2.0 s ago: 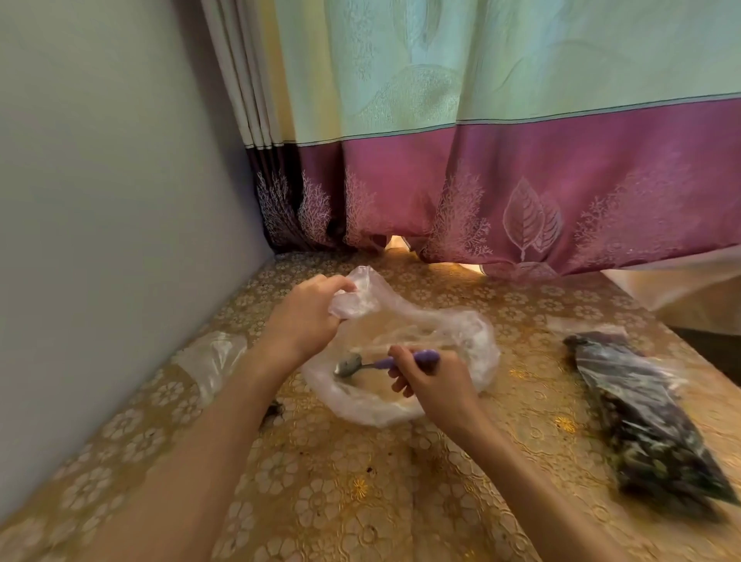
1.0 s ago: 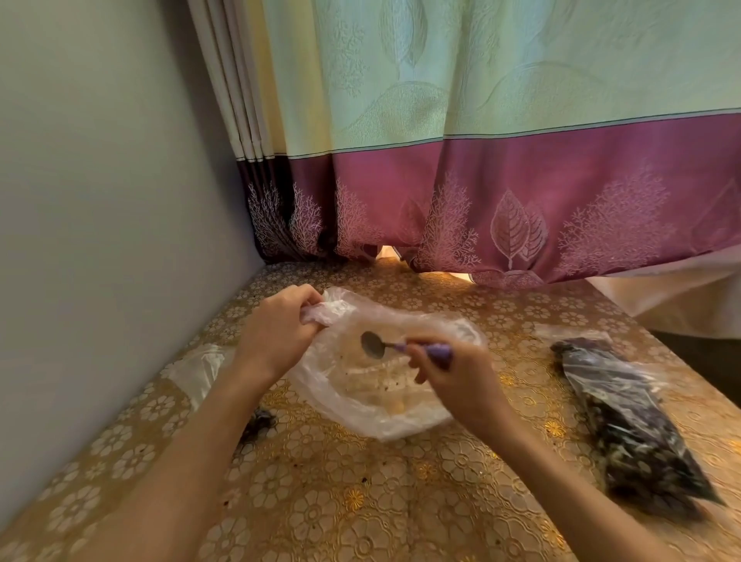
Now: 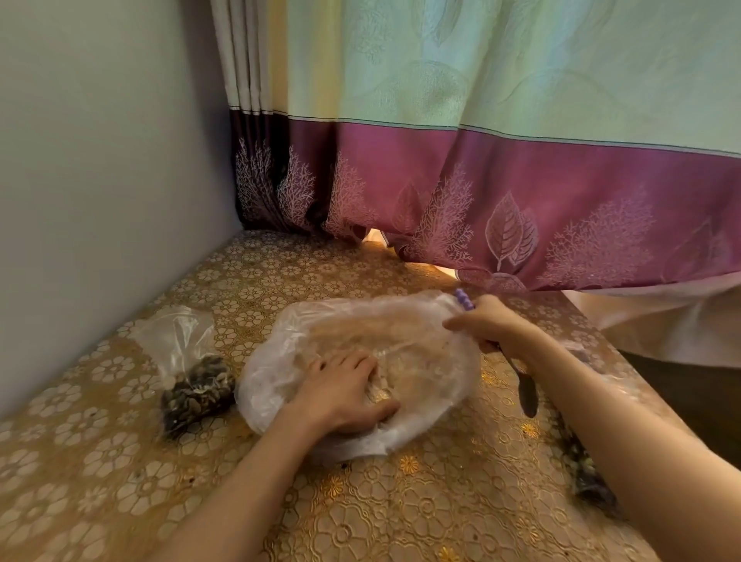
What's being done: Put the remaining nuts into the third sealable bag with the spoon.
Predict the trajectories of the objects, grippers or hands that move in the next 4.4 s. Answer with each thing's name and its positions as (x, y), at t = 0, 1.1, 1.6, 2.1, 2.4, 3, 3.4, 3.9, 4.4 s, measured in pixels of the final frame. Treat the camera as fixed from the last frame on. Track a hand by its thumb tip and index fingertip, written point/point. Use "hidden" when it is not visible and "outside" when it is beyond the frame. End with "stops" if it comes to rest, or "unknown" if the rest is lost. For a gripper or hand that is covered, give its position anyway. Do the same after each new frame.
purple-handled metal spoon: (500, 351) (563, 260) (484, 369) (479, 389) (480, 382) (471, 353) (385, 306) (219, 275) (187, 293)
translucent white plastic bag: (361, 373) (371, 371) (366, 368) (384, 358) (388, 354) (365, 356) (385, 367) stops
half-filled zip bag of nuts: (188, 373) (188, 373) (188, 373) (188, 373) (188, 373) (188, 373) (188, 373) (167, 379) (155, 378)
left hand: (400, 400)/(379, 348) (333, 301)/(309, 267) (327, 306)/(319, 266) (377, 277)/(385, 231) (392, 279)/(407, 231) (349, 286)/(338, 246) (157, 298)/(129, 285) (163, 331)/(179, 344) (160, 332)/(179, 330)
right hand: (445, 327)/(456, 325) (525, 243)/(515, 273) (483, 320)/(466, 361) (483, 348)/(454, 380) (481, 348)/(458, 374) (479, 327)/(454, 345) (432, 269)/(398, 294) (288, 253)/(252, 279) (252, 278)/(236, 287)

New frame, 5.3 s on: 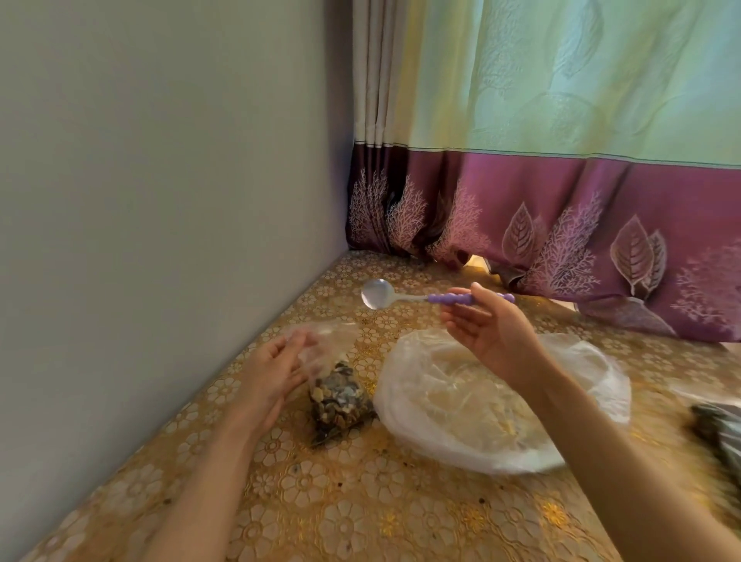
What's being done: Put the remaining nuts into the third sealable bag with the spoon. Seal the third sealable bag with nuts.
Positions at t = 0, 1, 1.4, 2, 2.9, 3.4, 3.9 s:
purple-handled metal spoon: (438, 299) (540, 422) stops
half-filled zip bag of nuts: (332, 382) (573, 463) (581, 502) (593, 512) (585, 521) stops
left hand: (308, 331)/(322, 334) (489, 326)/(507, 329) (505, 371)/(516, 367) (485, 389)/(491, 383) (493, 402)/(515, 404) (513, 414)/(536, 415) (530, 423)/(546, 419)
right hand: (470, 286)/(447, 299) (593, 397)/(568, 401) (581, 413)/(563, 399) (584, 403)/(579, 407) (568, 412)/(566, 414) (550, 420)/(555, 418) (549, 422)/(554, 426)

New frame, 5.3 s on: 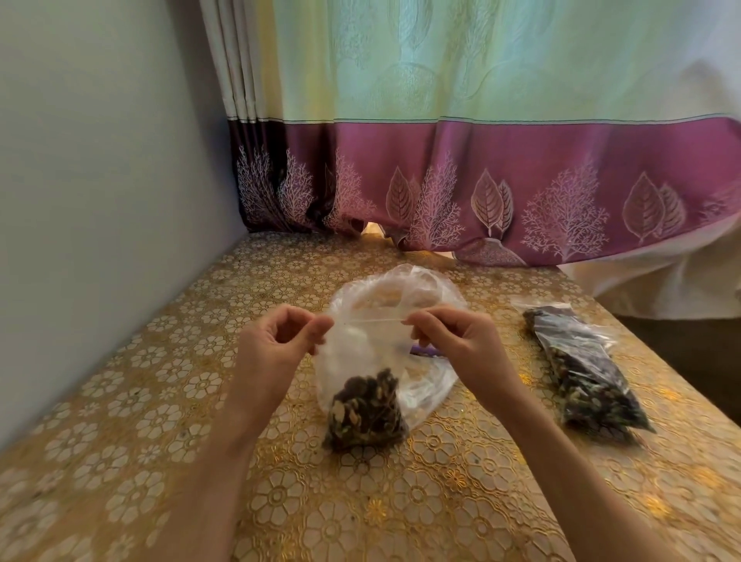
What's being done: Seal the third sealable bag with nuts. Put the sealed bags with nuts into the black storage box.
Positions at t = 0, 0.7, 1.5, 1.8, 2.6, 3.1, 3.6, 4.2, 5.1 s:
half-filled zip bag of nuts: (365, 387) (457, 329) (573, 341) outside hidden hidden hidden hidden hidden
full zip bag of nuts: (593, 382) (594, 362) outside outside hidden hidden hidden hidden hidden
left hand: (336, 324)/(326, 325) (429, 321)/(444, 328) (531, 329)/(557, 344) outside unknown
right hand: (414, 316)/(403, 321) (549, 368)/(582, 341) outside outside unknown

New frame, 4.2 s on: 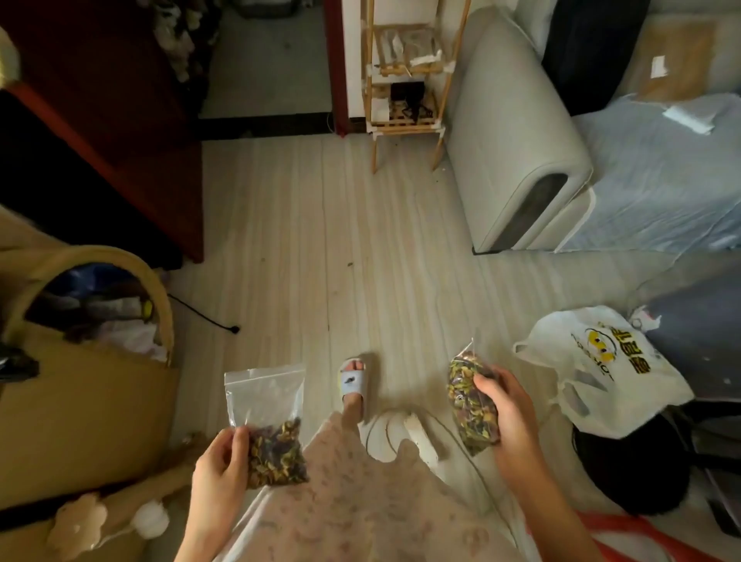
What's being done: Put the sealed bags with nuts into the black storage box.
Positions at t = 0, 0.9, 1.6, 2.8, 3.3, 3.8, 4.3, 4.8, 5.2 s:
half-filled zip bag of nuts: (269, 429) (368, 91) (393, 24) outside outside outside hidden hidden hidden
full zip bag of nuts: (472, 401) (480, 95) (482, 9) outside outside outside hidden hidden hidden
left hand: (245, 429)/(260, 445) (348, 98)/(361, 94) (378, 28)/(387, 29) outside outside outside (486, 68)/(480, 59) (506, 120)/(498, 111) (472, 179)/(462, 169)
right hand: (473, 379)/(472, 369) (482, 89)/(481, 83) (481, 6)/(479, 4) outside outside outside outside/(412, 0) (406, 70)/(414, 69) (359, 134)/(368, 135)

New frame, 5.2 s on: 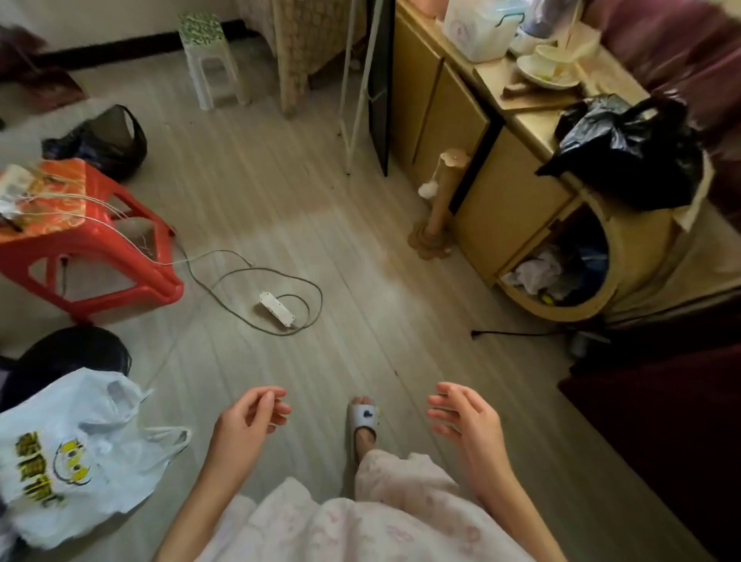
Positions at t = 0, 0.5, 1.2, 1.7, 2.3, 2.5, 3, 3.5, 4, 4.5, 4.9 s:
left hand: (268, 394)/(286, 397) (270, 268)/(283, 265) (265, 57)/(274, 52) (247, 14)/(254, 14) outside outside outside outside outside outside outside
right hand: (446, 387)/(433, 388) (419, 217)/(409, 221) (356, 60)/(349, 65) outside outside outside outside outside outside outside outside

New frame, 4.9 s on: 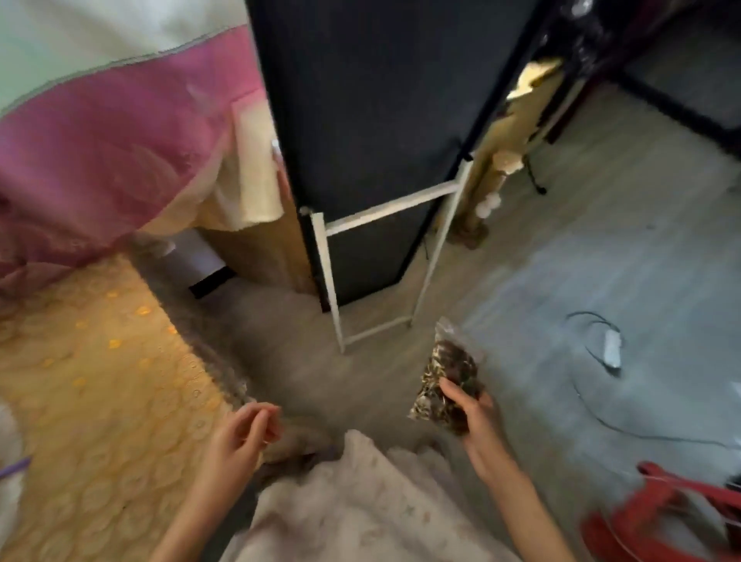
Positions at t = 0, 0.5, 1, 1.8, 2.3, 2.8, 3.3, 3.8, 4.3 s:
full zip bag of nuts: (447, 380) (701, 424) outside outside outside outside outside outside outside
left hand: (264, 416)/(281, 416) (585, 324)/(603, 333) (635, 244)/(647, 251) outside outside outside outside outside outside
right hand: (432, 384)/(437, 374) outside/(696, 401) outside outside outside outside outside outside outside

